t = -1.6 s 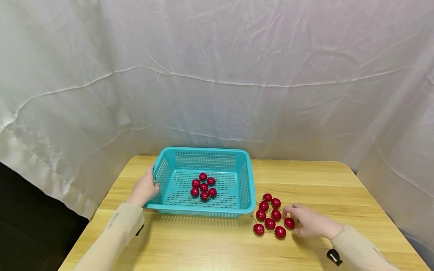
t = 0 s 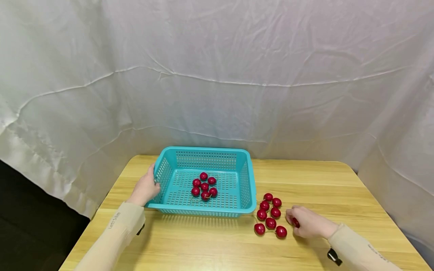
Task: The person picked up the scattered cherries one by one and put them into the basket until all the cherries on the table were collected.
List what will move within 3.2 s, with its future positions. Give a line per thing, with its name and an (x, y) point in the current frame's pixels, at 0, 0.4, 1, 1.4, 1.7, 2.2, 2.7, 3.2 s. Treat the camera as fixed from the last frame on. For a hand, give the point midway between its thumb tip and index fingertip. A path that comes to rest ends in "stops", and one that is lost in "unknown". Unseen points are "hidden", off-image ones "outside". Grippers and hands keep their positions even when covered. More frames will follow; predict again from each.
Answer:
red cherry: (296, 223) (298, 221) (297, 211) (290, 197) (281, 187) (260, 170) (236, 157) hidden
right hand: (295, 228) (297, 225) (295, 214) (288, 201) (277, 191) (254, 174) (231, 162) unknown

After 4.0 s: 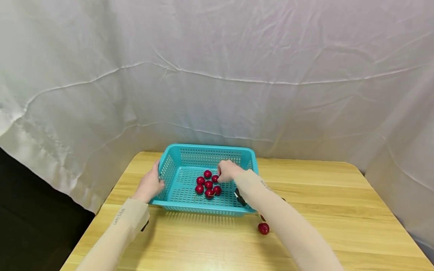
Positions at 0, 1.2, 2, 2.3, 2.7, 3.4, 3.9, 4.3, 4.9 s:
red cherry: (220, 172) (221, 185) stops
right hand: (223, 178) (223, 179) (235, 169) (245, 169) (271, 175) (286, 211) (284, 234) (285, 239) (282, 242)

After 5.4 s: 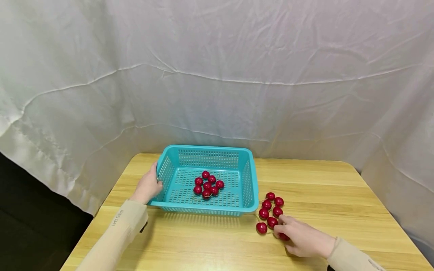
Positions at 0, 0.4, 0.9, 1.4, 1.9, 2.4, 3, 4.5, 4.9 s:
red cherry: (283, 236) (286, 239) (287, 240) (287, 239) (287, 239) (288, 237) (288, 230) (276, 195) (265, 185)
right hand: (282, 243) (285, 244) (285, 244) (286, 243) (287, 243) (288, 241) (287, 235) (274, 200) (264, 190)

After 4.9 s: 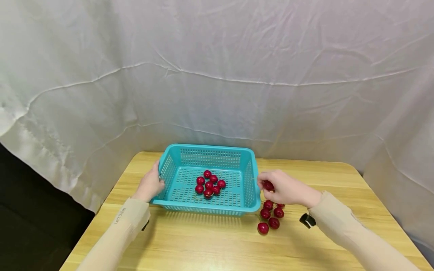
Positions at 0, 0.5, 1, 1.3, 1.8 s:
red cherry: (268, 185) (253, 174) (239, 164) (231, 159) hidden
right hand: (266, 190) (248, 180) (234, 170) (226, 165) unknown

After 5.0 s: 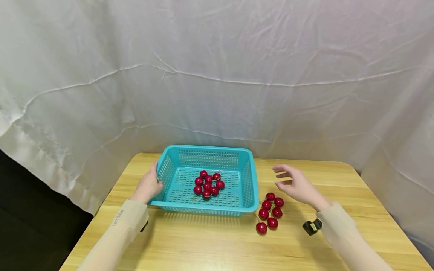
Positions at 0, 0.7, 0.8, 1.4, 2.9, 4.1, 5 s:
red cherry: (279, 202) (279, 202) (279, 202) (280, 204) (291, 206) (285, 183) (259, 166)
right hand: (275, 177) (283, 199) (283, 201) (281, 206) (287, 211) (279, 187) (252, 170)

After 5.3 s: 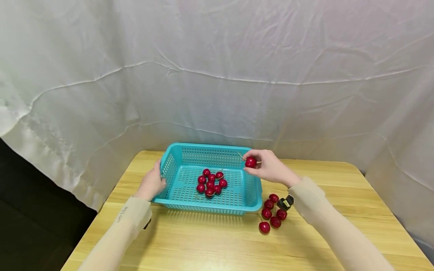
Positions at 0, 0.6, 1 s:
red cherry: (251, 163) (229, 163) hidden
right hand: (244, 167) (224, 166) unknown

